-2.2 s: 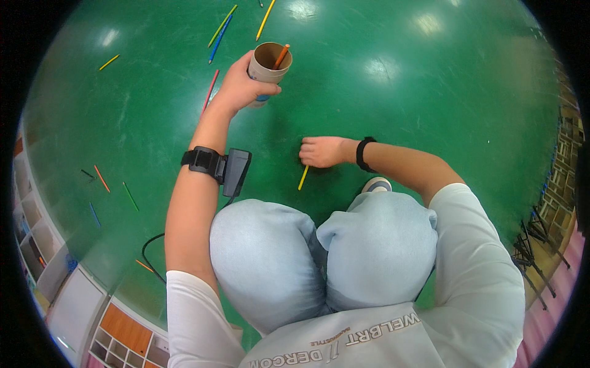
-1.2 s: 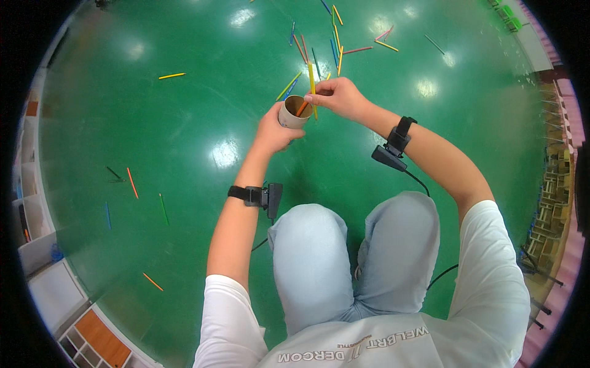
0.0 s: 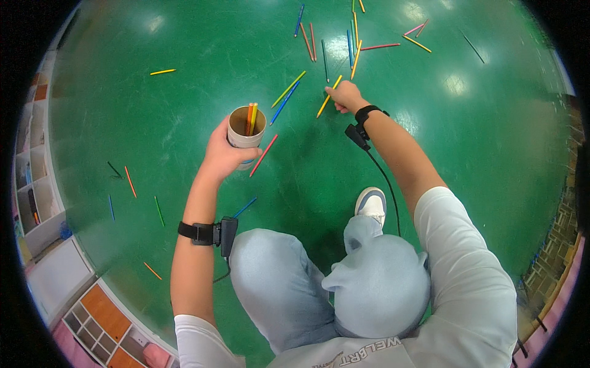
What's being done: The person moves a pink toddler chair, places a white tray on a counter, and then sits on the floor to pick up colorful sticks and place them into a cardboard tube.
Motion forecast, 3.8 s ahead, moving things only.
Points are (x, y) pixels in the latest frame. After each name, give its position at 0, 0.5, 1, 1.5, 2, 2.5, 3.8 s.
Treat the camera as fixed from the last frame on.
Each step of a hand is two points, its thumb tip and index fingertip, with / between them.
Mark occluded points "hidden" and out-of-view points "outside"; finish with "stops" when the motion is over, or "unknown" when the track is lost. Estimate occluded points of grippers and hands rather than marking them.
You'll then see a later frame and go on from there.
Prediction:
cardboard tube: (246, 132) (256, 125) (279, 123) (285, 95) (275, 114) (310, 94) (305, 72)
yellow pencil: (254, 118) (266, 113) hidden hidden hidden hidden hidden
golden yellow pencil: (329, 97) (341, 84) (304, 91) (297, 97) hidden hidden hidden
yellow-orange pencil: (356, 60) (356, 60) (356, 60) (356, 60) (353, 67) (374, 61) (313, 61)
left hand: (260, 152)/(250, 118) (264, 144)/(257, 112) (284, 151)/(279, 110) (297, 115)/(288, 87) (293, 128)/(280, 104) (320, 111)/(309, 86) (320, 85)/(309, 64)
right hand: (327, 90)/(336, 102) (338, 73)/(336, 87) (289, 84)/(293, 96) (373, 75)/(374, 82) (352, 65)/(359, 69) (372, 64)/(373, 70) (381, 66)/(378, 59)

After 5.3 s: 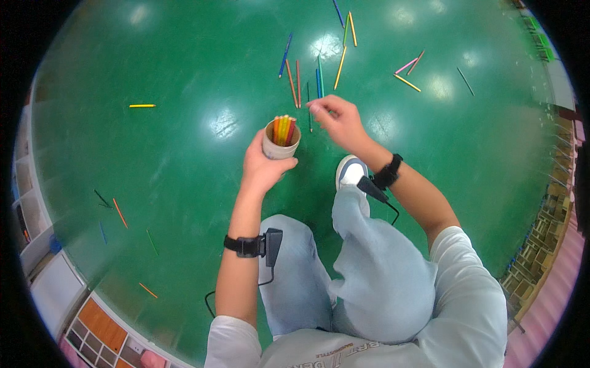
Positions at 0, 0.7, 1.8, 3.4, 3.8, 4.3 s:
cardboard tube: (281, 141) (268, 139) (275, 141) (273, 143) (270, 142) (266, 142)
crimson pencil: (290, 132) (279, 135) (286, 137) hidden hidden hidden
teal pencil: (321, 77) (329, 87) (285, 130) hidden hidden hidden
blue pencil: (318, 86) (318, 86) (320, 94) (282, 136) hidden hidden
dark green pencil: (309, 107) (309, 107) (309, 107) (310, 86) (279, 130) hidden
right hand: (311, 111)/(310, 107) (325, 66)/(331, 66) (319, 75)/(330, 81) (314, 59)/(320, 67) (275, 113)/(286, 116) (300, 65)/(310, 71)

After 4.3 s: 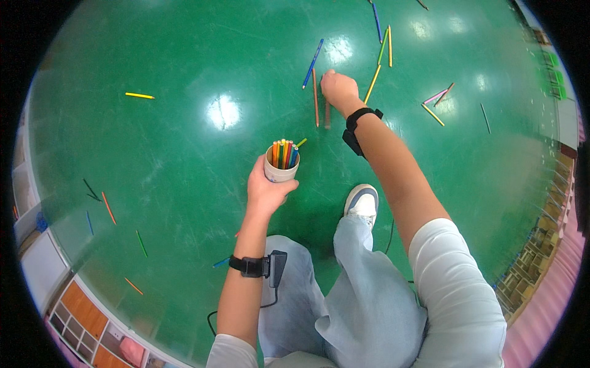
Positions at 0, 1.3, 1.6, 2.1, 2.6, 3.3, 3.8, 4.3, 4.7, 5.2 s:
cardboard tube: (281, 164) (285, 160) (285, 160) (282, 165) (287, 160) (287, 167) (285, 161) (290, 165) (296, 161) (288, 171)
brown pencil: (315, 98) (320, 100) (313, 103) (323, 114) (308, 121) hidden hidden hidden hidden hidden
dark blue pencil: (313, 63) (313, 63) (313, 63) (313, 63) (313, 63) (321, 68) (303, 129) (304, 160) (308, 156) hidden
ochre pencil: (372, 84) (372, 84) (372, 84) (372, 84) (372, 84) (372, 84) (372, 84) (374, 90) (360, 92) (300, 163)
right hand: (325, 76)/(335, 83) (314, 77)/(323, 82) (315, 83)/(324, 84) (329, 91)/(337, 92) (332, 80)/(334, 88) (316, 58)/(325, 66) (306, 118)/(315, 128) (366, 82)/(375, 89) (360, 80)/(365, 87) (316, 147)/(314, 152)

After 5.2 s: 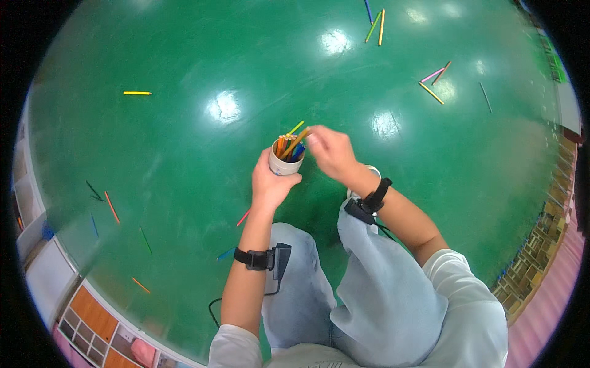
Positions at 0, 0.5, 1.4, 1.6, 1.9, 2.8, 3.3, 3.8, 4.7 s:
cardboard tube: (287, 157) (250, 178) (258, 168) (266, 165) (267, 167) (273, 163) (233, 177) (217, 232) (206, 257)
lime green pencil: (296, 129) (286, 144) (280, 104) (271, 142) (260, 152) hidden hidden hidden hidden
bright blue pencil: hidden (292, 173) (292, 173) (292, 173) (292, 173) (292, 93) (235, 159) hidden hidden
red pencil: (243, 217) (243, 217) (243, 217) (243, 217) (243, 217) (243, 217) (243, 217) (258, 205) (184, 283)
left hand: (296, 176)/(279, 150) (266, 184)/(247, 163) (273, 180)/(255, 160) (278, 176)/(260, 154) (282, 179)/(264, 156) (286, 177)/(269, 157) (250, 182)/(231, 164) (228, 228)/(208, 219) (221, 268)/(198, 252)
right hand: (313, 129)/(312, 135) (296, 116)/(306, 125) (296, 68)/(302, 82) (273, 117)/(285, 126) (309, 151)/(321, 164) (316, 86)/(323, 99) (274, 176)/(278, 170) (273, 183)/(269, 181) (172, 239)/(176, 231)

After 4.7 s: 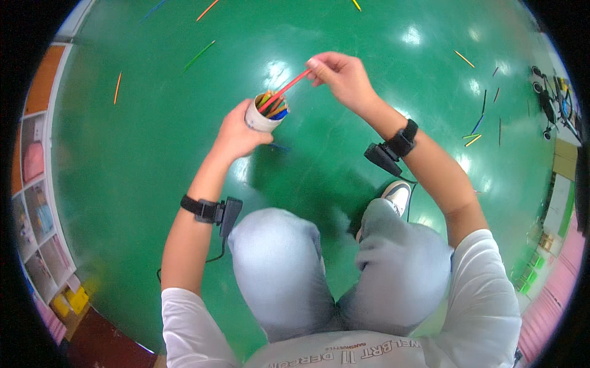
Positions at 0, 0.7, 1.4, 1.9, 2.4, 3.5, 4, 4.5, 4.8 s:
cardboard tube: (265, 114) (205, 162) (207, 158) (201, 146) (179, 158) (149, 162) (147, 131) (154, 112) (162, 101)
red pencil: (285, 89) (204, 147) hidden hidden hidden hidden hidden hidden hidden
sky blue pencil: (279, 147) (279, 147) (249, 113) (167, 148) hidden hidden hidden hidden hidden
green pencil: (200, 55) (200, 55) (200, 55) (200, 55) (200, 55) (200, 55) (208, 62) (124, 50) (114, 69)
left hand: (266, 136)/(261, 105) (217, 169)/(205, 146) (214, 169)/(202, 147) (210, 165)/(196, 137) (192, 167)/(176, 140) (160, 167)/(147, 150) (156, 132)/(147, 122) (162, 119)/(154, 107) (167, 109)/(161, 98)
right hand: (310, 63)/(305, 66) (301, 141)/(306, 131) (272, 104)/(276, 101) (195, 122)/(196, 114) (219, 122)/(215, 100) (218, 70)/(217, 63) (219, 69)/(218, 66) (147, 48)/(138, 42) (142, 64)/(138, 60)

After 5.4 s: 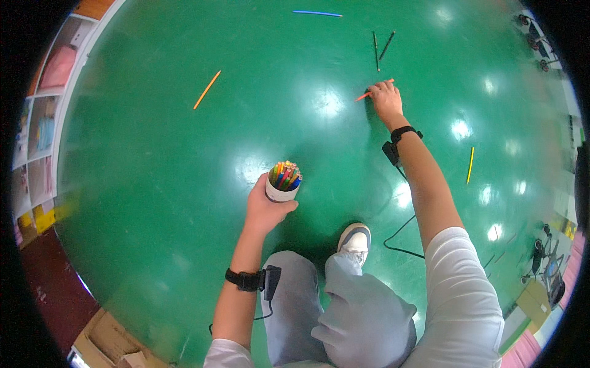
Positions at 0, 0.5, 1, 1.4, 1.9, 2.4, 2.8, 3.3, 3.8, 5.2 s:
cardboard tube: (282, 186) (283, 182) (288, 185) (297, 184) (318, 201) (329, 197) (320, 174) (317, 181) (292, 181) (296, 186)
salmon orange pencil: (374, 90) (323, 133) (279, 172) hidden hidden hidden hidden hidden hidden hidden
orange pencil: (207, 89) (207, 89) (207, 89) (207, 89) (211, 85) (220, 93) (248, 152) (317, 176) hidden hidden
dark green pencil with eraser: (376, 51) (376, 51) (376, 51) (376, 51) (376, 51) (376, 51) (376, 51) (376, 51) (376, 51) (343, 110)
left hand: (295, 202)/(283, 174) (294, 200)/(282, 172) (304, 202)/(291, 176) (303, 204)/(289, 169) (206, 101)/(196, 94) (209, 110)/(206, 111) (225, 139)/(223, 136) (310, 179)/(314, 158) (307, 202)/(296, 173) (308, 203)/(294, 177)
right hand: (373, 95)/(372, 87) (344, 137)/(339, 129) (302, 196)/(311, 155) (294, 196)/(298, 163) (322, 208)/(331, 175) (331, 205)/(345, 175) (315, 187)/(331, 153) (312, 200)/(325, 164) (339, 134)/(339, 133) (346, 99)/(352, 107)

